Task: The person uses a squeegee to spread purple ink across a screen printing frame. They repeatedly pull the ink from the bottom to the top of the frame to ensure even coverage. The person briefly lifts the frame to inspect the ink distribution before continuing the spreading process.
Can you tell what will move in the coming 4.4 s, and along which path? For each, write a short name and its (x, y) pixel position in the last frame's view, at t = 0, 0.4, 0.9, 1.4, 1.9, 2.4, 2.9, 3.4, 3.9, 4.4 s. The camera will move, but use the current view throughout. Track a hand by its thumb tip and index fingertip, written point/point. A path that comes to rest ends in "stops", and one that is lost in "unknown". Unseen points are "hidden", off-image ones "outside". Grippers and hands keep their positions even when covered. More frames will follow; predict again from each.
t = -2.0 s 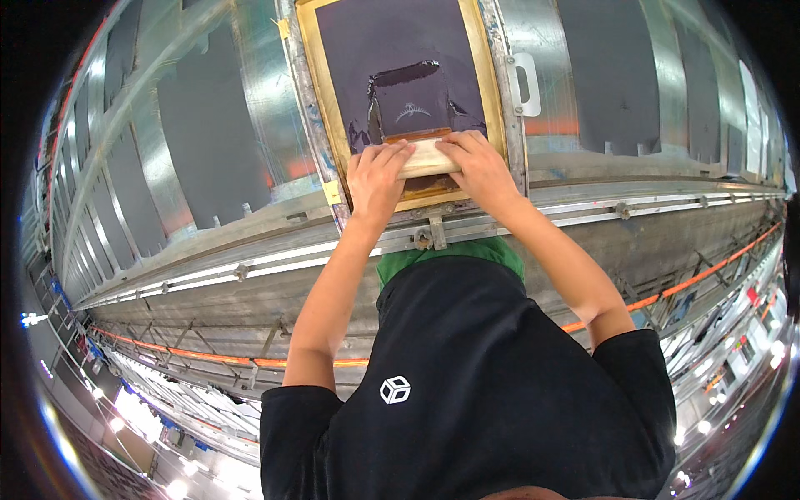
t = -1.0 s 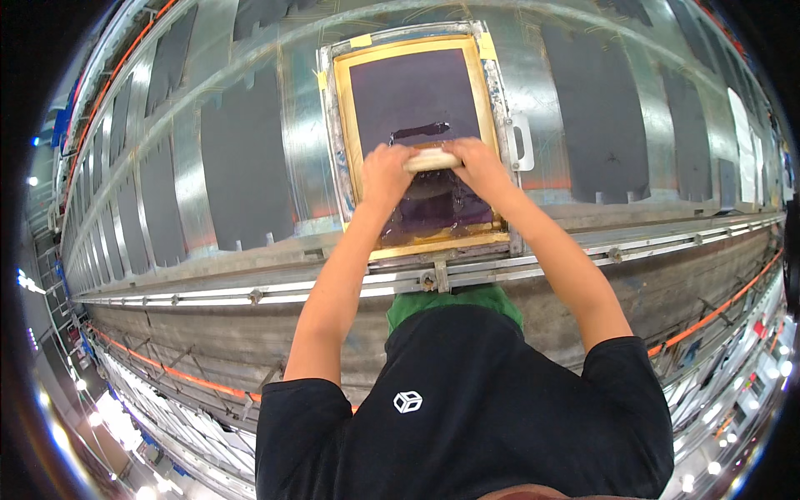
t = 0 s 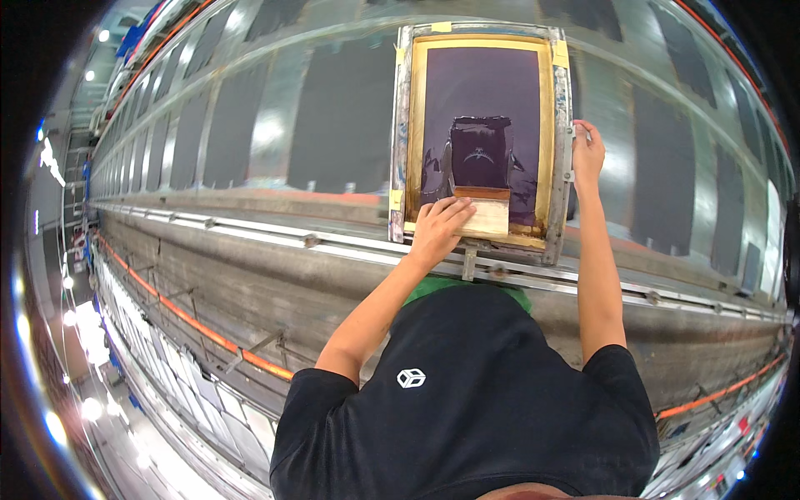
wooden-handled squeegee: (481, 212) (358, 202) (347, 187) (351, 173) (352, 152) (354, 134) (350, 146) (335, 196) (244, 194) (238, 182)
screen printing frame: (481, 135) (364, 132) (352, 137) (351, 135) (351, 135) (351, 135) (358, 135) (347, 132) (254, 141) (247, 145)
left hand: (453, 228)/(470, 206) (340, 219)/(349, 196) (326, 198)/(337, 181) (331, 181)/(342, 166) (334, 159)/(343, 148) (337, 142)/(344, 131) (330, 159)/(340, 143) (317, 211)/(323, 189) (234, 210)/(236, 192) (228, 192)/(231, 179)
right hand: (576, 126)/(571, 123) (451, 119)/(452, 119) (426, 124)/(440, 114) (372, 190)/(365, 168) (374, 166)/(367, 146) (372, 148)/(368, 131) (426, 142)/(441, 129) (422, 105)/(425, 101) (295, 123)/(302, 120) (276, 134)/(286, 123)

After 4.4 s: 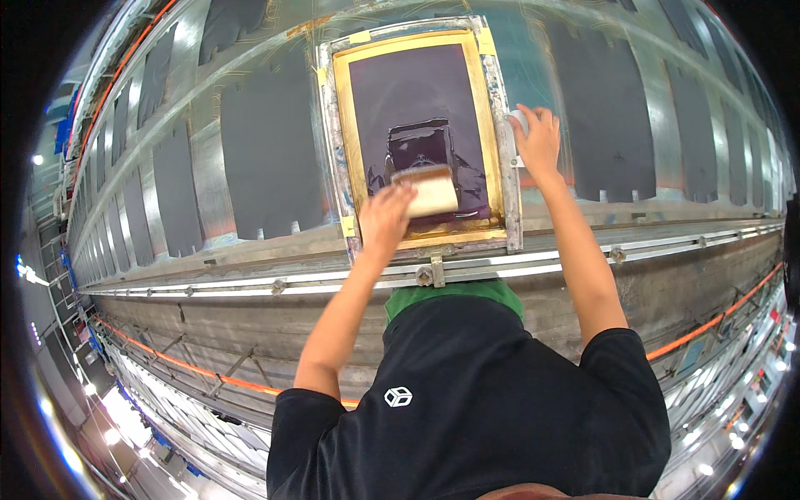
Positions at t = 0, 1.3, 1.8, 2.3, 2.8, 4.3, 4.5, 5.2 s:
wooden-handled squeegee: (426, 192) (423, 146) (431, 206) (422, 157) (321, 224) (286, 168) (294, 205) (296, 225)
screen printing frame: (418, 135) (419, 135) (419, 135) (418, 132) (309, 151) (283, 167) stops
left hand: (399, 212)/(414, 190) (404, 158)/(410, 141) (409, 212)/(419, 193) (399, 180)/(409, 156) (312, 249)/(311, 224) (274, 179)/(276, 166) (281, 214)/(285, 201) (283, 229)/(286, 217)
right hand: (506, 120)/(513, 106) (456, 156)/(446, 135) (461, 214)/(457, 189) (512, 101)/(509, 95) (393, 114)/(395, 109) (309, 173)/(298, 157) (317, 213)/(304, 197) (320, 229)/(310, 211)

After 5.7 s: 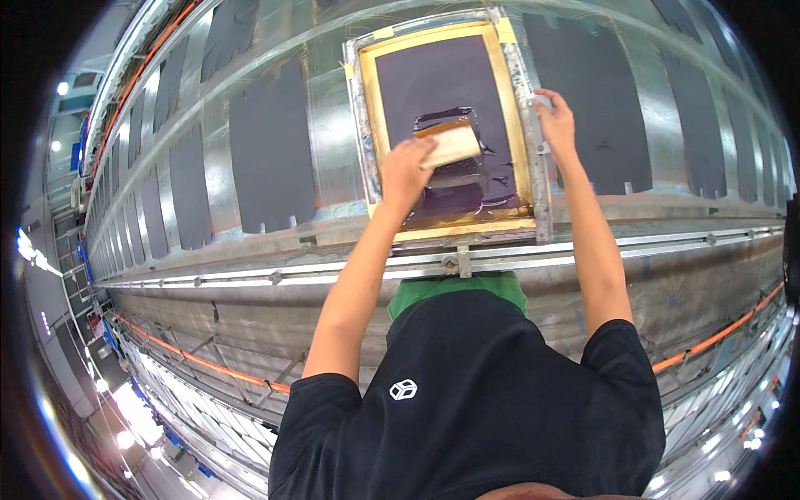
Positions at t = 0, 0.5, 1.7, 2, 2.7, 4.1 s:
wooden-handled squeegee: (448, 144) (340, 219) (288, 190) (284, 189) (279, 167) (232, 242)
screen printing frame: (445, 127) (330, 152) (276, 170) (276, 170) (276, 170) (227, 187)
left hand: (427, 167)/(435, 144) (327, 243)/(328, 219) (276, 199)/(279, 186) (274, 201)/(275, 187) (271, 179)/(273, 166) (231, 262)/(225, 243)
right hand: (535, 104)/(536, 94) (410, 108)/(411, 104) (310, 195)/(299, 180) (305, 195)/(293, 180) (299, 173)/(290, 158) (263, 154)/(268, 150)

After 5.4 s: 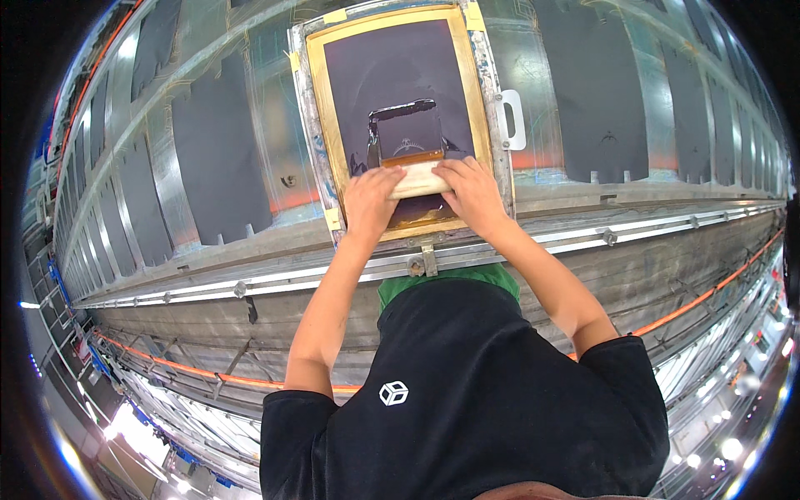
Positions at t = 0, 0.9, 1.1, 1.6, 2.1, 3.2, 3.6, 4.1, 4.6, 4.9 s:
wooden-handled squeegee: (416, 177) (407, 112) (413, 156) (397, 112) (359, 207) (226, 172) (247, 221) (247, 216) (244, 193) (243, 207)
screen printing frame: (400, 119) (400, 119) (400, 119) (402, 115) (340, 121) (232, 172) stops
left hand: (392, 185)/(403, 169) (382, 128)/(390, 110) (387, 166)/(397, 149) (378, 131)/(383, 111) (343, 233)/(344, 207) (222, 185)/(222, 171) (238, 228)/(238, 213) (238, 223)/(238, 210) (233, 204)/(234, 190) (233, 219)/(233, 203)
right hand: (448, 188)/(437, 165) (443, 124)/(431, 105) (448, 165)/(436, 147) (498, 88)/(500, 78) (442, 74)/(440, 69) (243, 178)/(234, 157) (267, 222)/(253, 206) (268, 219)/(254, 204) (265, 196)/(255, 183) (274, 201)/(271, 178)

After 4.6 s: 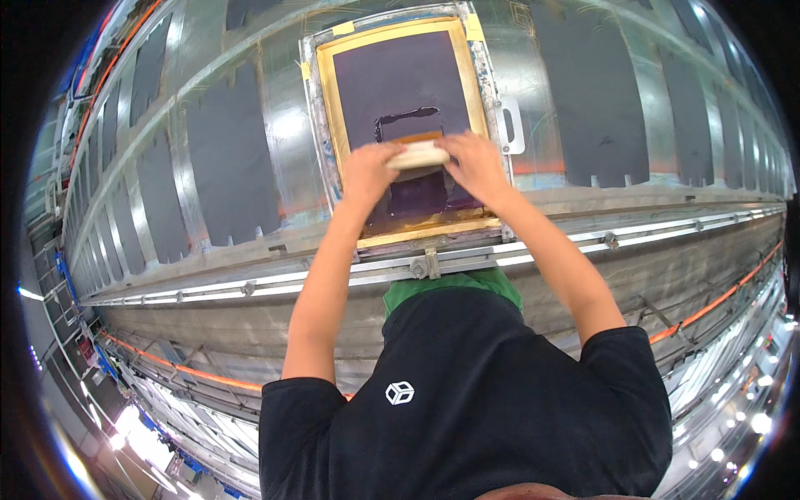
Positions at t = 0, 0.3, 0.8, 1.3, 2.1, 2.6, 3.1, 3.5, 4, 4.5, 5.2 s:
wooden-handled squeegee: (418, 154) (413, 170) (413, 185) (273, 232) (236, 180) (248, 205) (254, 220) (253, 201) (241, 176) (236, 248) (194, 269)
screen printing frame: (406, 126) (406, 126) (407, 123) (274, 160) (242, 179) (242, 179) (242, 179) (242, 179) (257, 170) (238, 174) (193, 203)
left hand: (394, 166)/(402, 148) (393, 184)/(398, 164) (389, 207)/(399, 184) (267, 255)/(263, 236) (233, 194)/(233, 178) (240, 218)/(239, 203) (242, 225)/(243, 212) (242, 212)/(244, 197) (233, 193)/(233, 176) (230, 265)/(225, 248) (193, 280)/(187, 266)
right hand: (449, 161)/(440, 144) (468, 166)/(470, 141) (504, 83)/(504, 78) (340, 119)/(342, 113) (247, 184)/(240, 162) (268, 208)/(256, 195) (274, 223)/(262, 207) (271, 206)/(263, 191) (315, 134)/(322, 120) (273, 131)/(278, 125) (208, 180)/(216, 171)

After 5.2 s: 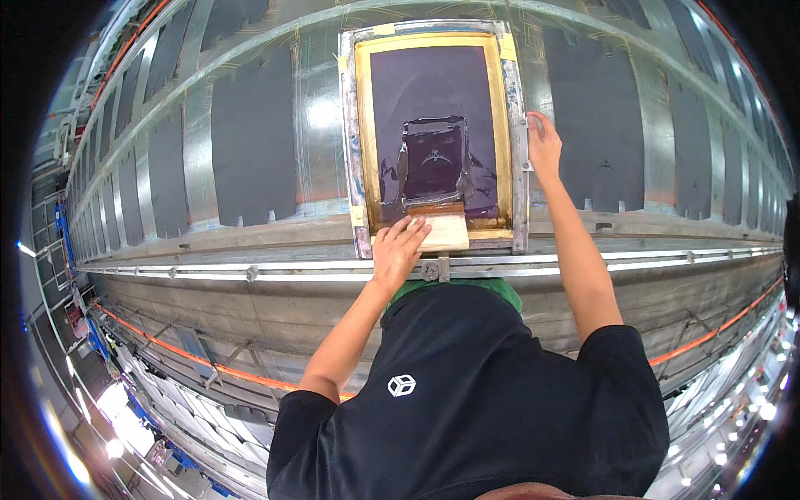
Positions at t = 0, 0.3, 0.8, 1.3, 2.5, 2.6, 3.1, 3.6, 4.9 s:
wooden-handled squeegee: (438, 229) (437, 143) (440, 188) (441, 193) (434, 172) (431, 202) (285, 223) (279, 234) (274, 209)
screen printing frame: (432, 136) (431, 133) (431, 133) (431, 133) (429, 128) (421, 129) (277, 157) (272, 167) (267, 164)
left hand: (415, 247)/(427, 222) (414, 159)/(422, 139) (417, 202)/(428, 179) (416, 203)/(427, 184) (412, 196)/(421, 172) (405, 220)/(415, 196) (275, 242)/(275, 219) (265, 245)/(267, 227) (261, 217)/(264, 203)
right hand: (527, 118)/(530, 113) (468, 142)/(472, 112) (470, 201)/(461, 177) (468, 202)/(460, 180) (526, 100)/(524, 96) (517, 97)/(517, 92) (347, 123)/(349, 119) (331, 136)/(341, 122) (292, 214)/(282, 198)

